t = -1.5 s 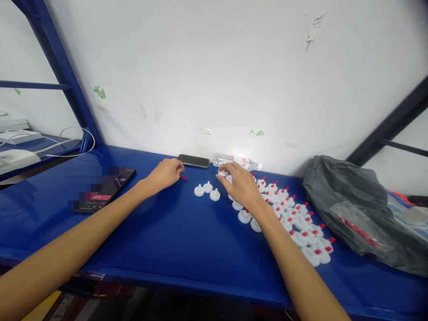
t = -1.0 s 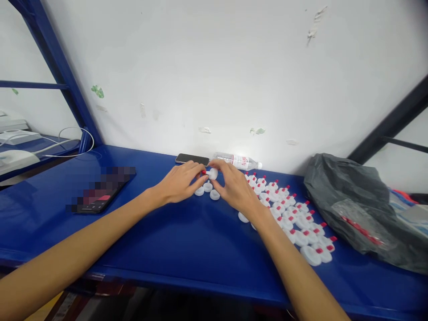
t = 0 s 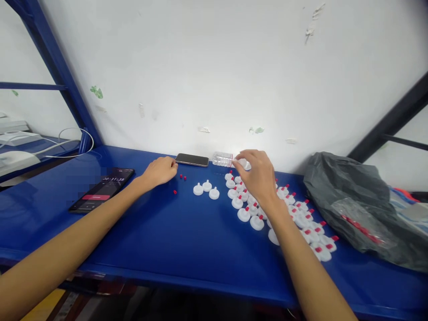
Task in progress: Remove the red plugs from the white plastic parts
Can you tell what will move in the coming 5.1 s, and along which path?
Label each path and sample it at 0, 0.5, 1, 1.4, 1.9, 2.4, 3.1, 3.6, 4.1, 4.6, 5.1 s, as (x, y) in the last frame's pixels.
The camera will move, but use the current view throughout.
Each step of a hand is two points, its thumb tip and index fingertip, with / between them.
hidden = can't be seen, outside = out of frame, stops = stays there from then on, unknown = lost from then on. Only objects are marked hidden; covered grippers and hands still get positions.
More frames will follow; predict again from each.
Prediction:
white plastic cap with nozzle: (243, 163) (219, 181) (212, 185) stops
white plastic cap with nozzle: hidden hidden hidden (228, 183) (228, 176) (207, 179) (208, 173) (207, 174) (246, 161) (214, 186) (205, 200)
small red plug: (175, 192) (175, 192) (183, 178) (182, 177) hidden hidden hidden hidden hidden hidden hidden
small red plug: hidden hidden hidden hidden (233, 173) (222, 171) (203, 168) hidden hidden hidden hidden
left hand: (176, 167)/(173, 172) (180, 190)/(166, 196) (186, 182)/(180, 185) (182, 180)/(184, 181) (184, 172)/(185, 174) (208, 185)/(204, 178) (210, 177)/(204, 182) (205, 167)/(197, 178) (187, 151)/(176, 164) (175, 174)/(175, 177) (171, 179)/(177, 181)
right hand: (237, 160)/(236, 160) (219, 177)/(218, 177) (215, 177)/(215, 182) (235, 169)/(234, 174) (233, 167)/(230, 167) (208, 174)/(205, 175) (207, 179)/(200, 164) (204, 182)/(200, 163) (241, 161)/(238, 156) (208, 186)/(209, 187) (214, 174)/(213, 176)

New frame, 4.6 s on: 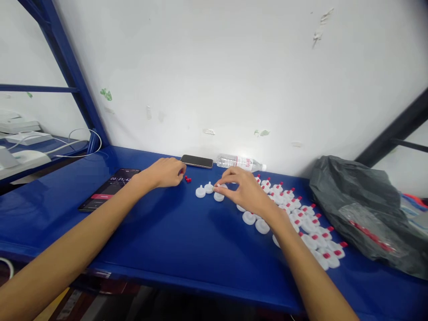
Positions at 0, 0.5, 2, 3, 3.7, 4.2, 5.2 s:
white plastic cap with nozzle: (220, 188) (212, 202) stops
white plastic cap with nozzle: (233, 179) (233, 180) (216, 176) (221, 161) (235, 170) (218, 184) (202, 201)
small red plug: hidden hidden (208, 174) hidden (198, 182) hidden hidden
left hand: (181, 175)/(181, 178) (177, 180)/(183, 182) (211, 177)/(207, 179) (197, 161)/(191, 178) (197, 182)/(199, 184) (195, 181)/(197, 184) (197, 179)/(198, 179)
right hand: (215, 188)/(215, 189) (220, 176)/(219, 178) (216, 181)/(208, 161) (229, 164)/(222, 155) (232, 169)/(230, 169) (217, 178)/(216, 179) (234, 179)/(237, 183)

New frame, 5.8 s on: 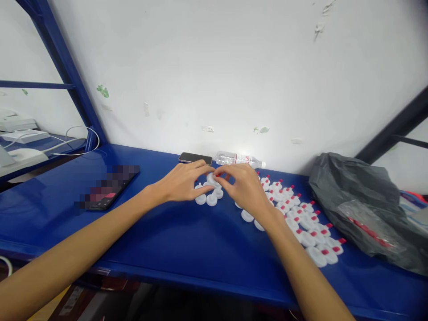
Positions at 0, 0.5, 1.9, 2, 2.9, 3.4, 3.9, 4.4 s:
white plastic cap with nozzle: (213, 179) (211, 169) (220, 174) (217, 178) (208, 191) stops
white plastic cap with nozzle: hidden hidden hidden hidden hidden hidden (243, 186) (233, 188)
small red plug: (215, 175) (203, 164) (196, 180) (196, 180) hidden hidden hidden hidden
left hand: (212, 186)/(214, 175) (218, 175)/(206, 167) (195, 170)/(197, 176) (196, 172)/(197, 177) (197, 183)/(199, 185) (197, 182)/(198, 185) (198, 174)/(198, 178) (202, 167)/(202, 172)
right hand: (216, 178)/(214, 178) (211, 183)/(209, 162) (216, 173)/(218, 173) (214, 176)/(214, 176) (206, 187)/(204, 186) (208, 186)/(206, 185) (230, 184)/(238, 188) (232, 184)/(234, 188)

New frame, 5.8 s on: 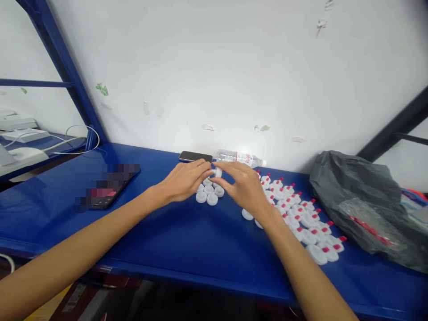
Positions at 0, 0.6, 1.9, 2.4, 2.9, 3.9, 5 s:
white plastic cap with nozzle: (217, 172) (258, 150) hidden (227, 170) (229, 172) (226, 171) hidden
left hand: (211, 172)/(207, 178) (196, 157)/(190, 172) (200, 168)/(196, 181) (199, 164)/(194, 175) (182, 172)/(188, 173) (194, 168)/(195, 175) (208, 170)/(210, 177)
right hand: (213, 178)/(212, 165) (253, 151)/(256, 147) (220, 171)/(224, 181) (222, 170)/(224, 178) (225, 172)/(227, 174) (226, 167)/(224, 176) (221, 168)/(225, 188)

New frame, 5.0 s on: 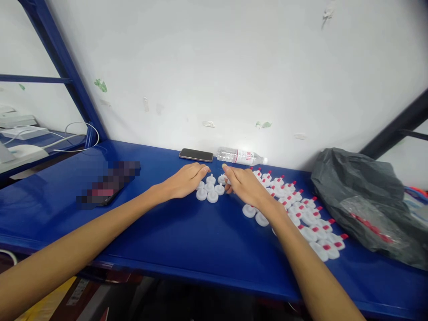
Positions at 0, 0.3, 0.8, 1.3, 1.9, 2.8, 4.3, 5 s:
white plastic cap with nozzle: hidden hidden hidden hidden hidden hidden (240, 176) (215, 174)
left hand: (209, 167)/(211, 175) (209, 167)/(211, 176) (209, 168)/(210, 178) (208, 168)/(208, 179) (211, 177)/(209, 178) (204, 166)/(206, 174) (182, 167)/(182, 170) (216, 173)/(215, 174)
right hand: (223, 166)/(226, 185) (223, 167)/(225, 185) (224, 166)/(225, 183) (225, 165)/(225, 181) (221, 173)/(226, 175) (224, 167)/(228, 172) (242, 170)/(240, 173) (215, 170)/(210, 170)

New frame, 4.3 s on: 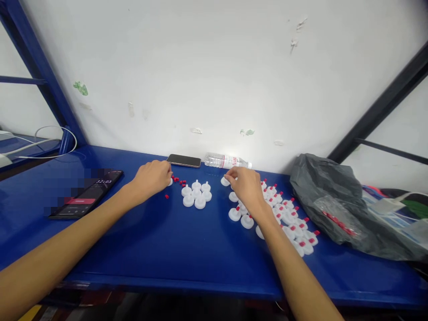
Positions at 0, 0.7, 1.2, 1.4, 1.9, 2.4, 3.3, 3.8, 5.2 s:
white plastic cap with nozzle: (225, 181) (200, 181) (199, 175) (200, 173) (204, 175) (228, 165) (214, 184) stops
white plastic cap with nozzle: (233, 196) (233, 196) (233, 196) (233, 196) (233, 196) (233, 196) (229, 193) (204, 187) (203, 179)
small red plug: hidden hidden hidden hidden hidden hidden (231, 186) (206, 179) hidden
left hand: (169, 174)/(168, 177) (201, 180)/(201, 181) (201, 169)/(196, 170) (201, 169)/(196, 169) (197, 175)/(191, 184) (181, 168)/(178, 177) (184, 172)/(180, 181) (207, 195)/(203, 189) (198, 178)/(190, 186)
right hand: (227, 175)/(226, 178) (201, 177)/(196, 177) (195, 181)/(196, 171) (195, 181)/(198, 168) (200, 178)/(200, 169) (225, 168)/(226, 160) (231, 190)/(232, 192) (202, 180)/(206, 185) (200, 184)/(198, 171)

